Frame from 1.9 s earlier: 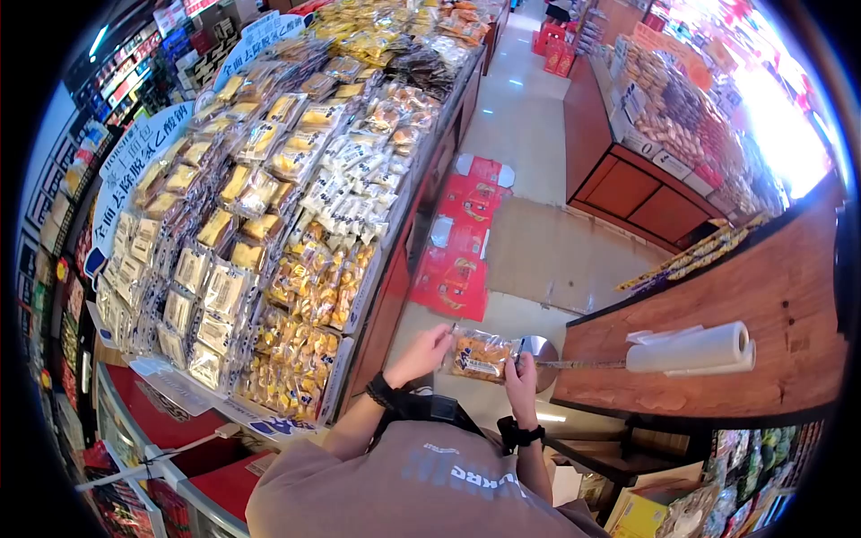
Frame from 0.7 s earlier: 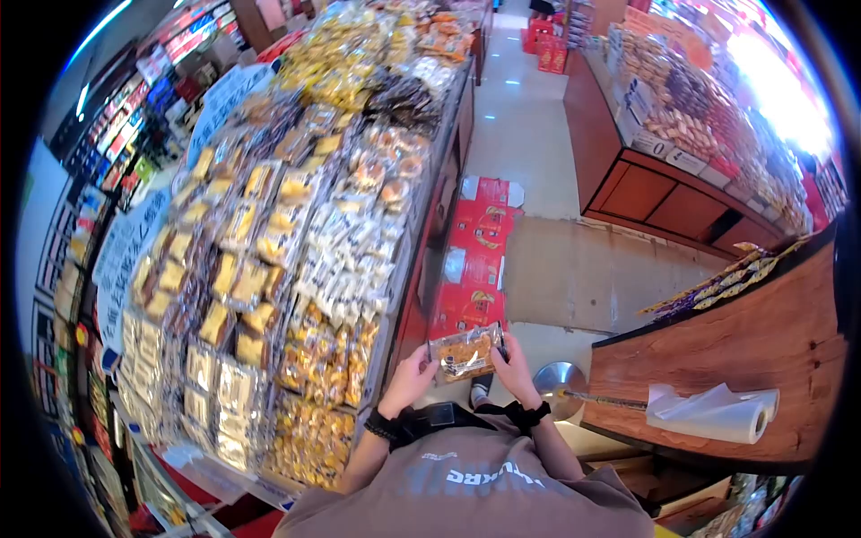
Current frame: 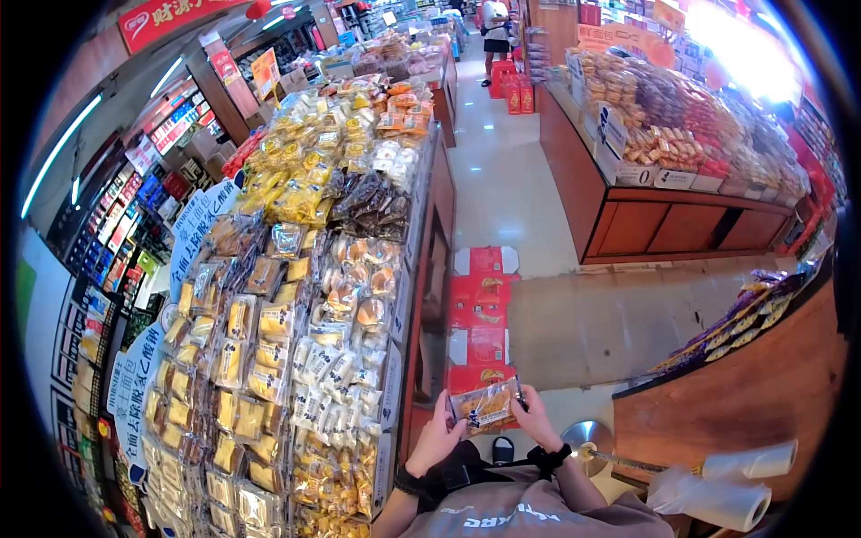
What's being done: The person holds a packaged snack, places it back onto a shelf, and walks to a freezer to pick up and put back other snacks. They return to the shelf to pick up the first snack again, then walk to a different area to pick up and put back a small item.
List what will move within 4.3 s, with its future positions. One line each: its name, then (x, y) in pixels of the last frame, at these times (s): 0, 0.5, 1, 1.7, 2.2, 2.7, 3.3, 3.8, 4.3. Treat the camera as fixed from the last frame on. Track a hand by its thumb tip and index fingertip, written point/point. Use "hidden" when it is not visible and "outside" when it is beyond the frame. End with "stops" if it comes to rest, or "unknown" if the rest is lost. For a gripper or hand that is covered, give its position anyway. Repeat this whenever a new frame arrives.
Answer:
clear packet of brown floss bread: (486, 405) (456, 365) (398, 327) (344, 312) (301, 276) (285, 276) stops
left hand: (464, 419)/(442, 386) (434, 373)/(429, 355) (378, 339)/(371, 327) (334, 329)/(320, 323) (304, 292)/(283, 291) (291, 284)/(276, 285) (300, 282)/(286, 282) stops
right hand: (512, 396)/(514, 385) (481, 355)/(483, 345) (417, 316)/(419, 304) (360, 303)/(354, 279) (316, 260)/(305, 239) (301, 263)/(286, 252) (308, 271)/(300, 263) stops

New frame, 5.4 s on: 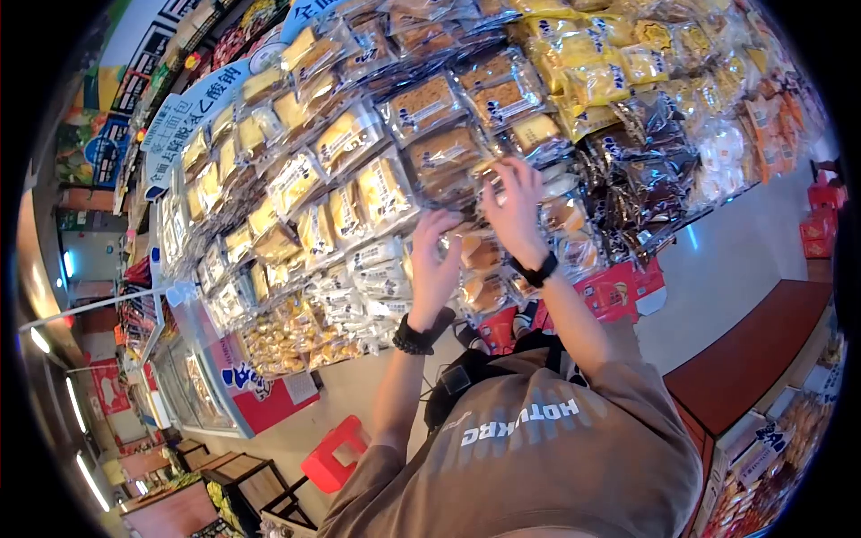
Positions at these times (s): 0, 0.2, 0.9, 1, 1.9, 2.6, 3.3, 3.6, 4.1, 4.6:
left hand: (458, 238)/(456, 219) (431, 267)/(434, 256) (340, 378)/(340, 369) (329, 394)/(329, 386) (338, 481)/(334, 476) (293, 483)/(294, 480) (264, 467)/(265, 463) (247, 467)/(247, 463) (231, 453)/(231, 449) (210, 435)/(210, 432)
right hand: (490, 182)/(496, 160) (504, 240)/(503, 222) (391, 355)/(389, 345) (376, 367)/(373, 356) (336, 454)/(336, 449) (277, 457)/(278, 454) (263, 450)/(267, 448) (245, 458)/(247, 456) (226, 447)/(228, 447) (209, 420)/(209, 419)

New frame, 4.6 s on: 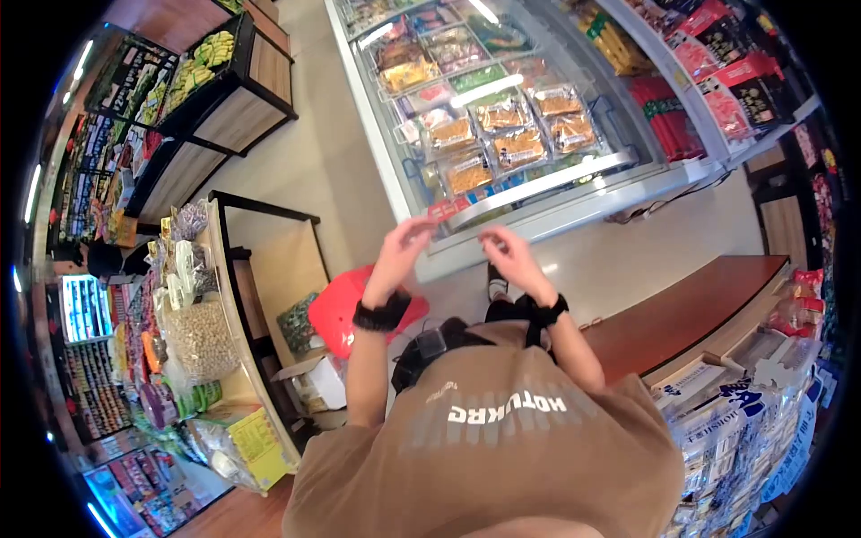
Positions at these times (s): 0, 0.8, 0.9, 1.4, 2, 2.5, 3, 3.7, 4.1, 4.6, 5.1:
clear packet of brown floss bread: (452, 133) (452, 133) (449, 134) (434, 145) (438, 207) (488, 277) (515, 415) (475, 517) outside outside outside
left hand: (430, 236)/(434, 222) (424, 143)/(414, 144) (423, 136)/(417, 139) (401, 145)/(409, 145) (406, 200)/(413, 202) (463, 258)/(472, 256) (509, 404)/(502, 401) (491, 514)/(491, 507) outside outside outside
right hand: (485, 242)/(481, 229) (465, 164)/(466, 144) (465, 164)/(465, 145) (462, 160)/(466, 143) (474, 201)/(475, 205) (522, 300)/(525, 298) (531, 437)/(533, 431) (470, 537)/(467, 533) outside outside outside

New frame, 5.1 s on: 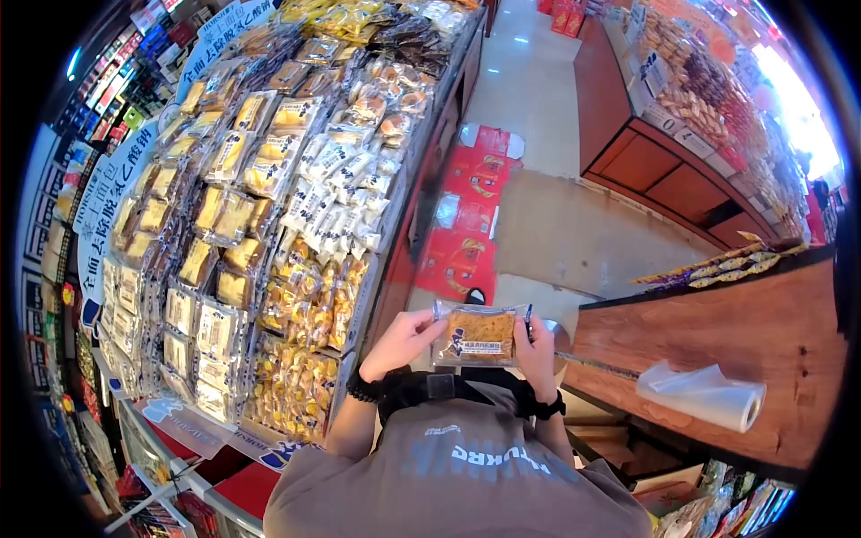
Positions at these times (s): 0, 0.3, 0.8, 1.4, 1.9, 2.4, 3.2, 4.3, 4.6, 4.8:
clear packet of brown floss bread: (482, 335) (482, 271) (489, 195) (432, 124) (366, 94) (320, 72) (307, 77) stops
left hand: (442, 322)/(439, 325) (446, 263)/(447, 263) (457, 180)/(461, 185) (401, 124)/(402, 133) (341, 106)/(333, 104) (307, 80)/(296, 76) (313, 85)/(299, 80) (340, 53)/(324, 50) (346, 47)/(332, 46) (335, 55)/(317, 53)
right hand: (516, 315)/(516, 324) (515, 253)/(508, 253) (518, 185)/(511, 186) (461, 114)/(456, 115) (393, 85)/(388, 82) (341, 63)/(335, 59) (324, 72)/(314, 71) (341, 45)/(336, 36) (347, 44)/(342, 36) (343, 51)/(339, 39)

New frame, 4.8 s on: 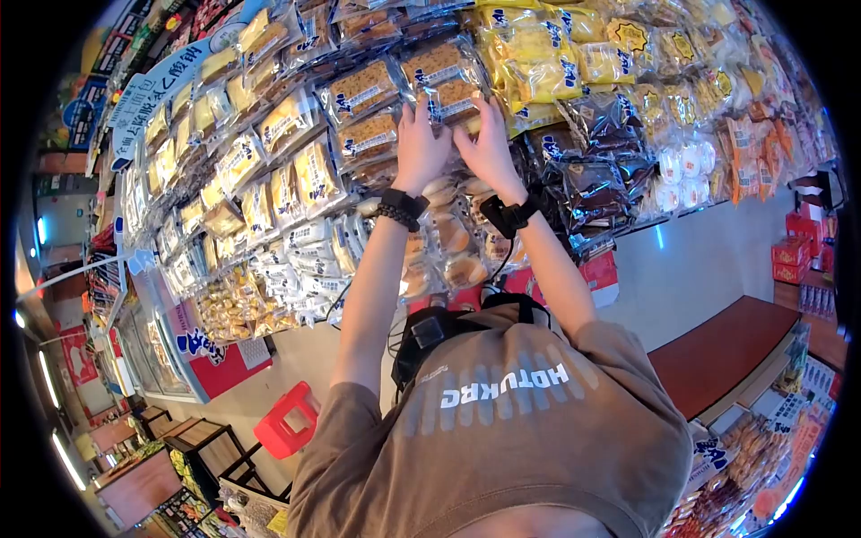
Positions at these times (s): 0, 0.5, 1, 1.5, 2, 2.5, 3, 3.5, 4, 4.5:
left hand: (442, 121)/(422, 92) (452, 133)/(437, 104) (472, 164)/(466, 132) (333, 355)/(332, 342) (284, 439)/(281, 432) (290, 470)/(286, 464) (238, 460)/(236, 455) (220, 450)/(219, 446) (189, 424)/(188, 420) (175, 400)/(175, 396)
right hand: (456, 127)/(479, 93) (466, 134)/(477, 107) (489, 186)/(492, 166) (407, 312)/(401, 307) (296, 414)/(294, 411) (272, 456)/(275, 454) (228, 446)/(231, 447) (213, 431)/(217, 432) (181, 411)/(184, 411) (166, 390)/(168, 391)

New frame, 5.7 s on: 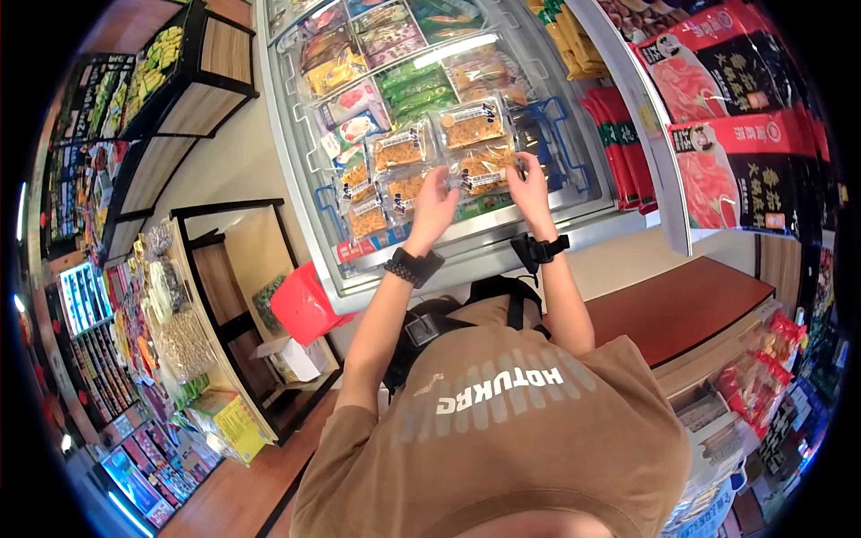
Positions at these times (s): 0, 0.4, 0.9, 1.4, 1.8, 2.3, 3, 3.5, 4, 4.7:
clear packet of brown floss bread: (482, 168) (479, 172) (472, 205) (419, 274) (436, 337) (445, 438) (402, 508) (406, 519) outside outside
left hand: (456, 188)/(445, 164) (453, 179)/(438, 161) (438, 201)/(441, 195) (393, 264)/(401, 244) (419, 318)/(431, 309) (447, 430)/(455, 426) (414, 511)/(421, 507) (422, 528)/(423, 526) outside/(452, 537) outside
right hand: (509, 163)/(517, 151) (501, 169)/(511, 151) (501, 194)/(508, 178) (451, 276)/(460, 260) (468, 356)/(459, 345) (458, 455)/(450, 450) (397, 513)/(396, 506) (395, 517)/(394, 511) outside/(422, 534) outside

